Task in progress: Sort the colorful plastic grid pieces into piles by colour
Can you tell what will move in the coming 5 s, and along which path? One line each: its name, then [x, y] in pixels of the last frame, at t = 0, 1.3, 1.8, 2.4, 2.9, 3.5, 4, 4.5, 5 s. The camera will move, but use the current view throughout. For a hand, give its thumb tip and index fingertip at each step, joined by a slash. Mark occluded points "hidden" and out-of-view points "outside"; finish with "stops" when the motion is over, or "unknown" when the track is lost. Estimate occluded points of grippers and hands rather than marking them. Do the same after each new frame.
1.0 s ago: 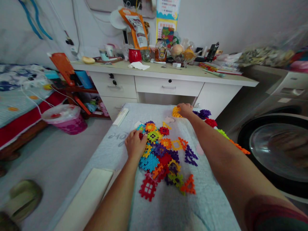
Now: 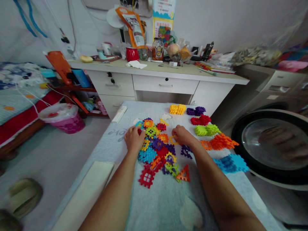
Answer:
yellow square frame piece: [172, 140] [181, 107] [182, 104] hidden hidden hidden hidden hidden hidden
solid yellow square piece: hidden hidden hidden hidden hidden [164, 129] [169, 128] [174, 118] [173, 106]
right hand: [177, 137]/[173, 137] [179, 115]/[178, 110] [184, 106]/[181, 103] [170, 119]/[166, 118] [162, 133]/[155, 129] [169, 126]/[167, 128] [170, 131]/[169, 124] [173, 122]/[173, 115] [174, 110]/[172, 103]

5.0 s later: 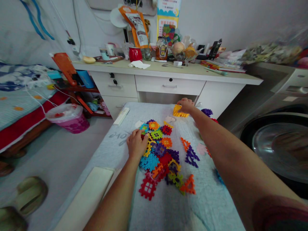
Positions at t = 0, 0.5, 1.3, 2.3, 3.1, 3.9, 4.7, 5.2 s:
purple grid piece: hidden hidden hidden [173, 138] [188, 119] [207, 108] [207, 110] hidden
blue square frame piece: hidden hidden [146, 131] [160, 133] stops
right hand: [178, 113]/[177, 105] [179, 111]/[179, 104] [153, 129]/[151, 128] [175, 139]/[172, 136] [187, 125]/[185, 118] [207, 112]/[207, 106] [210, 112]/[210, 108] [179, 118]/[176, 117]

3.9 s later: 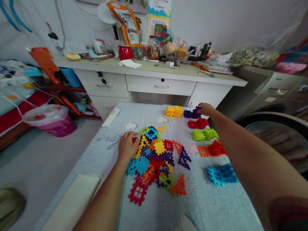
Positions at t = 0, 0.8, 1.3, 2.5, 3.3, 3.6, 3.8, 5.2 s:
purple square piece: hidden hidden hidden [165, 130] [190, 108] [189, 110] [188, 110] hidden
right hand: [198, 112]/[198, 106] [200, 112]/[201, 108] [170, 119]/[167, 117] [165, 135]/[165, 127] [191, 111]/[189, 105] [189, 112]/[187, 108] [189, 112]/[187, 108] [153, 133]/[150, 128]

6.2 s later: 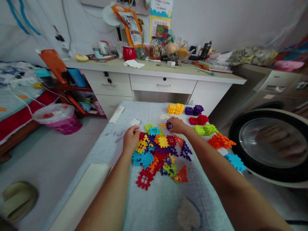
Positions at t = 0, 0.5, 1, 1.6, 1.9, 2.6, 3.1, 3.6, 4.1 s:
purple square piece: [169, 125] [191, 105] [189, 108] hidden hidden hidden hidden hidden hidden
purple triangle piece: [186, 148] [186, 148] [186, 148] [186, 148] [185, 146] [183, 143] [189, 134] [202, 107] [199, 106]
red square window piece: [144, 180] [144, 180] [144, 180] [144, 180] [144, 180] [144, 180] [144, 180] [148, 170] [148, 164]
left hand: [138, 130]/[140, 128] [139, 131]/[140, 128] [140, 130]/[140, 128] [140, 132]/[140, 129] [142, 134]/[142, 131] [138, 132]/[138, 131] [147, 155]/[138, 134] [150, 178]/[147, 145] [153, 167]/[148, 145]
right hand: [171, 130]/[167, 123] [192, 108]/[191, 102] [191, 109]/[188, 106] [182, 129]/[180, 123] [188, 151]/[184, 145] [183, 147]/[182, 140] [190, 139]/[188, 132] [207, 110]/[205, 108] [203, 107]/[201, 105]

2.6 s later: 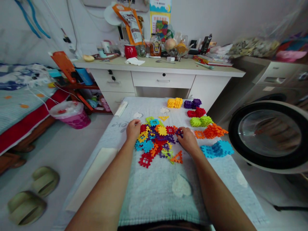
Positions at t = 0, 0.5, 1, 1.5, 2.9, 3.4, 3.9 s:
purple triangle piece: [180, 133] [185, 124] [199, 100] [197, 99] hidden hidden hidden
red square window piece: [145, 160] [145, 160] [149, 153] [149, 148] hidden hidden hidden
left hand: [139, 123]/[140, 122] [148, 141]/[140, 124] [151, 160]/[148, 133] [153, 151]/[148, 133] [150, 146]/[147, 133] stops
right hand: [179, 136]/[179, 130] [185, 128]/[183, 122] [203, 103]/[202, 101] [200, 101]/[199, 99] [185, 145]/[182, 140] [181, 143]/[179, 142] [189, 143]/[185, 141]

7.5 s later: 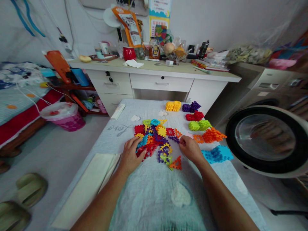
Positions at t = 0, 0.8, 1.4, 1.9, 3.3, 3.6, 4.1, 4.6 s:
solid purple triangle piece: [175, 139] [198, 102] [196, 103] hidden hidden hidden hidden hidden
solid yellow square piece: [162, 132] [162, 132] [162, 132] [162, 132] [168, 133] [170, 133] [176, 115] [178, 101]
right hand: [182, 145]/[180, 146] [203, 105]/[202, 104] [200, 106]/[199, 104] [176, 123]/[174, 123] [167, 139]/[166, 129] [168, 138]/[168, 129] [175, 120]/[175, 112] [180, 104]/[179, 99]

